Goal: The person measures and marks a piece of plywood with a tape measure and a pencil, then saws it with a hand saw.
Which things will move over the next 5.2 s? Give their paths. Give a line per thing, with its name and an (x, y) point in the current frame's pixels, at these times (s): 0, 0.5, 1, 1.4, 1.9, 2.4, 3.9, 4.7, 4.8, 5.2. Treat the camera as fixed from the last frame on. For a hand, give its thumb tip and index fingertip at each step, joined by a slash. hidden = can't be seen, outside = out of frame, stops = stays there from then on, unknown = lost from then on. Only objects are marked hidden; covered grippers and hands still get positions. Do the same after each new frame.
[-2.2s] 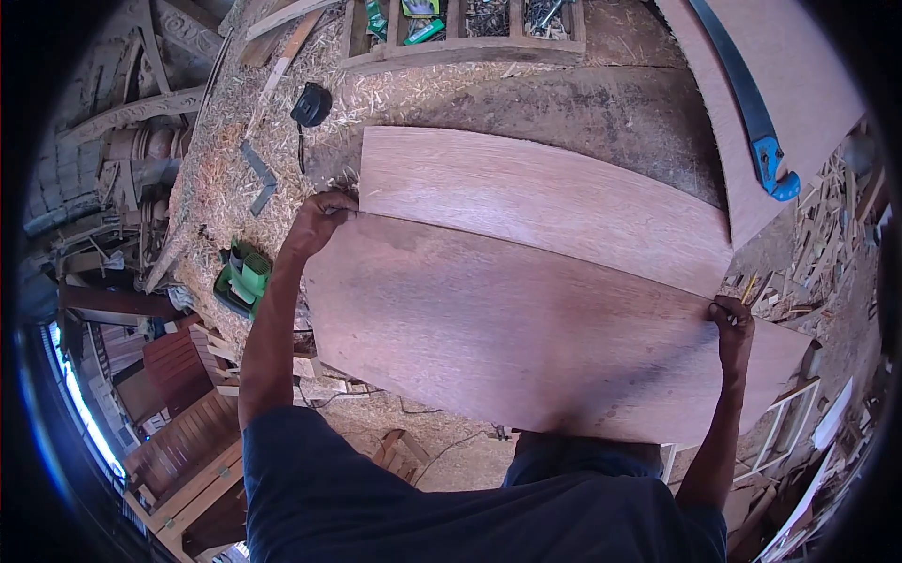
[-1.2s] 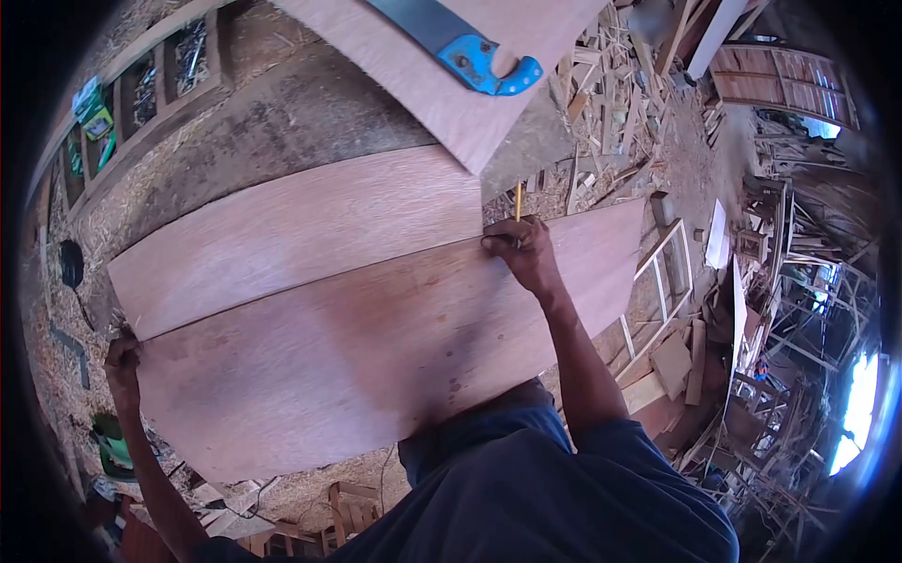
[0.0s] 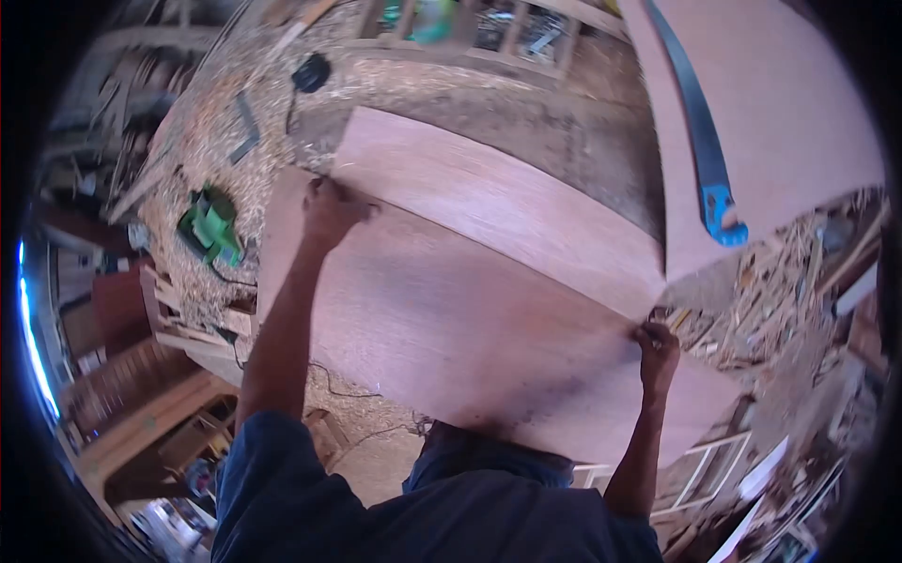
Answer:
long stained plywood strip: (486, 345) (437, 322) (439, 322) (446, 328) (459, 326) (499, 342) (465, 325) (557, 339) (554, 339) (741, 324)
pale rectangular plywood panel: (500, 211) (500, 211) (500, 211) (500, 211) (500, 211) (500, 211) (500, 211) (500, 211) (500, 211) (458, 234)
yellow pencil: (543, 254) (403, 200) (326, 182) (353, 191) (383, 205) (609, 308) (500, 221) (664, 317) (668, 342) (803, 528)
left hand: (365, 213)/(335, 181) (374, 214)/(317, 181) (368, 218)/(319, 182) (371, 215)/(318, 182) (374, 212)/(319, 181) (371, 208)/(325, 176) (374, 213)/(324, 177) (400, 302)/(375, 260) (422, 325)/(407, 281) (445, 352)/(439, 322)
right hand: (642, 334)/(648, 325) (441, 225)/(409, 186) (354, 192)/(341, 183) (378, 196)/(372, 193) (406, 205)/(400, 205) (640, 334)/(617, 310) (512, 271)/(504, 243) (621, 351)/(652, 338) (637, 369)/(665, 360) (774, 539)/(770, 532)

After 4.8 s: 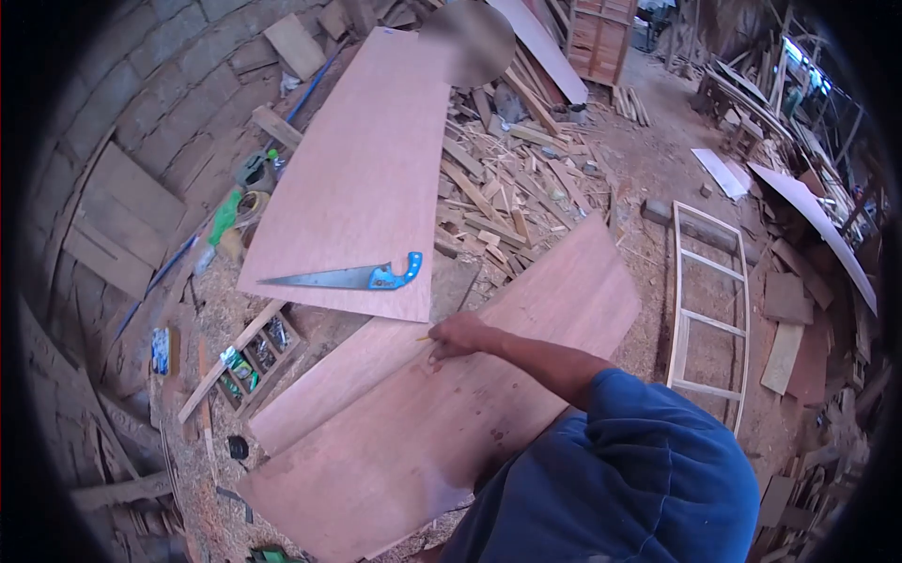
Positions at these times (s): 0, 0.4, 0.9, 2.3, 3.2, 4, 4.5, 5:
long stained plywood strip: (454, 408) (395, 296) (575, 109) (524, 191) stops
pale rectangular plywood panel: (338, 383) (373, 440) (377, 411) (371, 395) (382, 417) outside (416, 515) (380, 435)
yellow pencil: (424, 339) (530, 193) hidden (443, 136) hidden hidden hidden hidden
left hand: (404, 485)/(378, 481) (433, 482)/(420, 479) (409, 484)/(420, 488) (489, 412)/(470, 430) (339, 351)/(320, 352) unknown
right hand: (433, 363)/(445, 341) (529, 233)/(549, 230) (643, 125)/(643, 145) (455, 145)/(447, 140) (292, 121)/(288, 125) (411, 254)/(404, 250) (416, 276)/(401, 271) (424, 272)/(404, 269)

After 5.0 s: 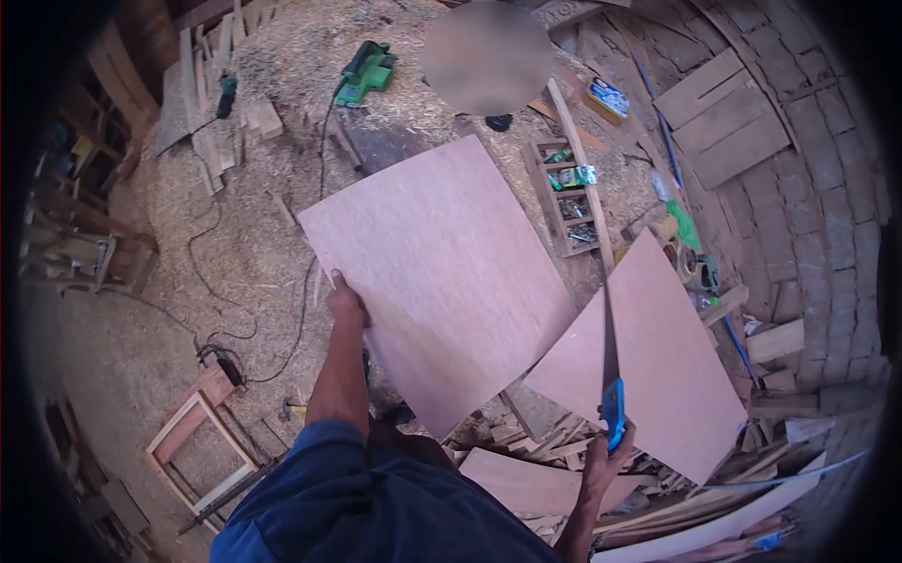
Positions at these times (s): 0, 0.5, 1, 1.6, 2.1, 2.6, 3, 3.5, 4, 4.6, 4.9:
pale rectangular plywood panel: (444, 274) (449, 253) (439, 249) (446, 248) (453, 264) stops
hand saw with blue handle: (612, 366) (545, 297) (415, 210) (405, 207) (412, 223) (411, 232) (414, 234) (425, 242) (426, 246) (414, 237) (425, 250)
left hand: (331, 271)/(347, 283) (355, 247)/(370, 251) (357, 260)/(369, 275) (354, 181)/(346, 185) (366, 204)/(360, 216) stops
right hand: (601, 437)/(612, 420) (559, 374)/(560, 358) (429, 229)/(431, 213) (414, 215)/(414, 208) (427, 230)/(424, 223) (422, 238)/(420, 232) (427, 241)/(424, 240) (436, 242)/(431, 249) (435, 249)/(431, 256) (424, 242)/(421, 241) (432, 251)/(429, 251)

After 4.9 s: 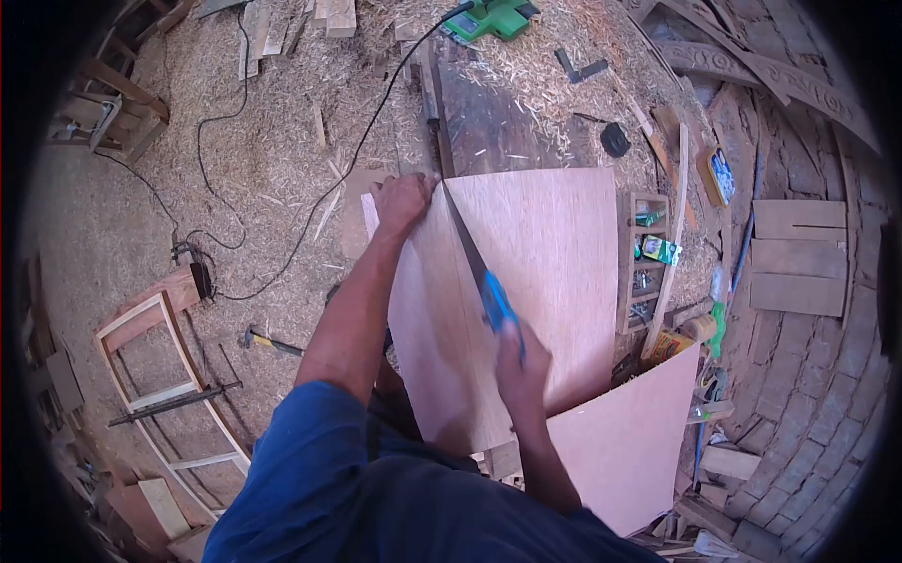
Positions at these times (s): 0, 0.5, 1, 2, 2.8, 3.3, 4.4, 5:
hand saw with blue handle: (482, 276) (487, 293) (492, 305) (477, 282) (486, 309) (487, 320) (462, 264) (482, 331)
left hand: (436, 178)/(420, 188) (438, 175)/(423, 186) (437, 175)/(423, 186) (436, 174)/(422, 184) (436, 173)/(420, 185) (436, 175)/(420, 186) (433, 169)/(417, 182) (424, 156)/(407, 167)
right hand: (505, 313)/(496, 302) (511, 327)/(496, 320) (514, 344)/(500, 335) (497, 319)/(488, 312) (504, 339)/(493, 331) (505, 351)/(496, 345) (485, 304)/(481, 303) (501, 389)/(498, 373)

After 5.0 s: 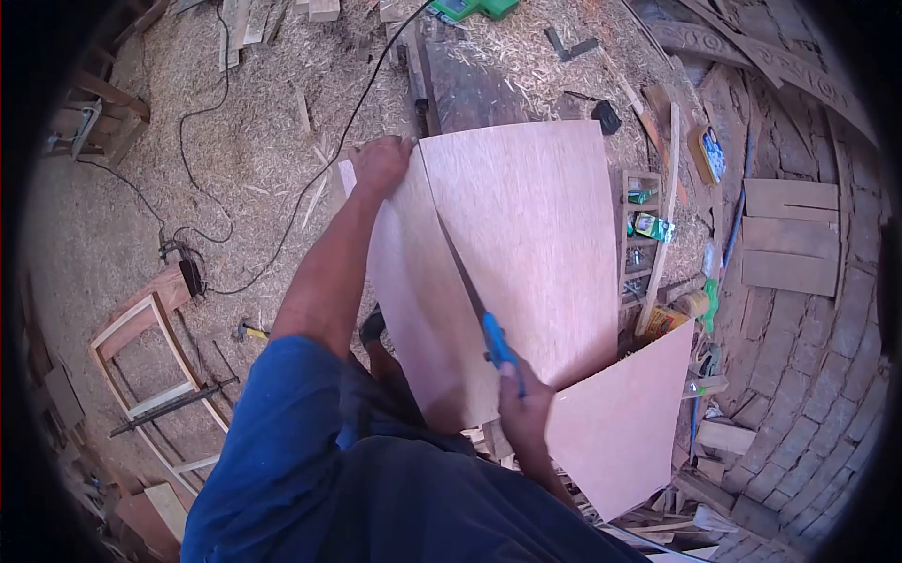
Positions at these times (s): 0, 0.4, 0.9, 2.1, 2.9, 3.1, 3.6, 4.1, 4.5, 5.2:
pale rectangular plywood panel: (496, 260) (494, 261) (495, 265) (497, 256) (498, 254) (497, 255) (497, 255) (497, 254) (498, 256) (500, 223)
hand saw with blue handle: (481, 312) (445, 229) (458, 234) (473, 267) (462, 252) (480, 296) (486, 313) (491, 329) (472, 290) (460, 232)
left hand: (414, 138)/(396, 150) (413, 138)/(396, 150) (452, 182)/(417, 140) (453, 178)/(414, 136) (452, 178)/(416, 136) (453, 178)/(417, 135) (453, 178)/(417, 135) (454, 177)/(417, 133) (454, 177)/(416, 132) (456, 162)/(446, 109)
right hand: (503, 371)/(498, 354) (467, 268)/(467, 269) (475, 272)/(469, 275) (498, 312)/(490, 308) (485, 291)/(479, 290) (504, 343)/(500, 333) (507, 354)/(502, 343) (513, 366)/(504, 355) (493, 340)/(489, 333) (476, 267)/(473, 271)

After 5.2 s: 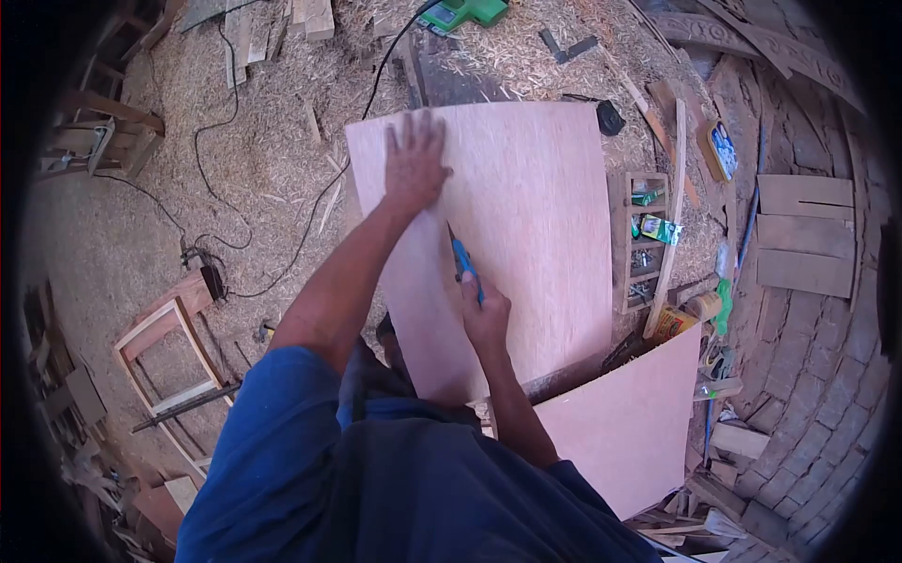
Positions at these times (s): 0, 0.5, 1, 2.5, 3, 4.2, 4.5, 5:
pale rectangular plywood panel: (496, 232) (495, 219) (490, 218) (496, 217) (495, 219) (499, 220) (500, 220) (496, 196)
hand saw with blue handle: (455, 243) (460, 231) (487, 314) (489, 324) (492, 331) (469, 281) (486, 332) (462, 233)
left hand: (452, 174)/(439, 123) (479, 220)/(461, 140) stops
right hand: (470, 277)/(468, 280) (471, 259)/(469, 264) (508, 360)/(509, 344) (506, 360)/(505, 347) (509, 362)/(506, 352) (486, 325)/(485, 319) (504, 368)/(504, 356) (478, 264)/(476, 272)

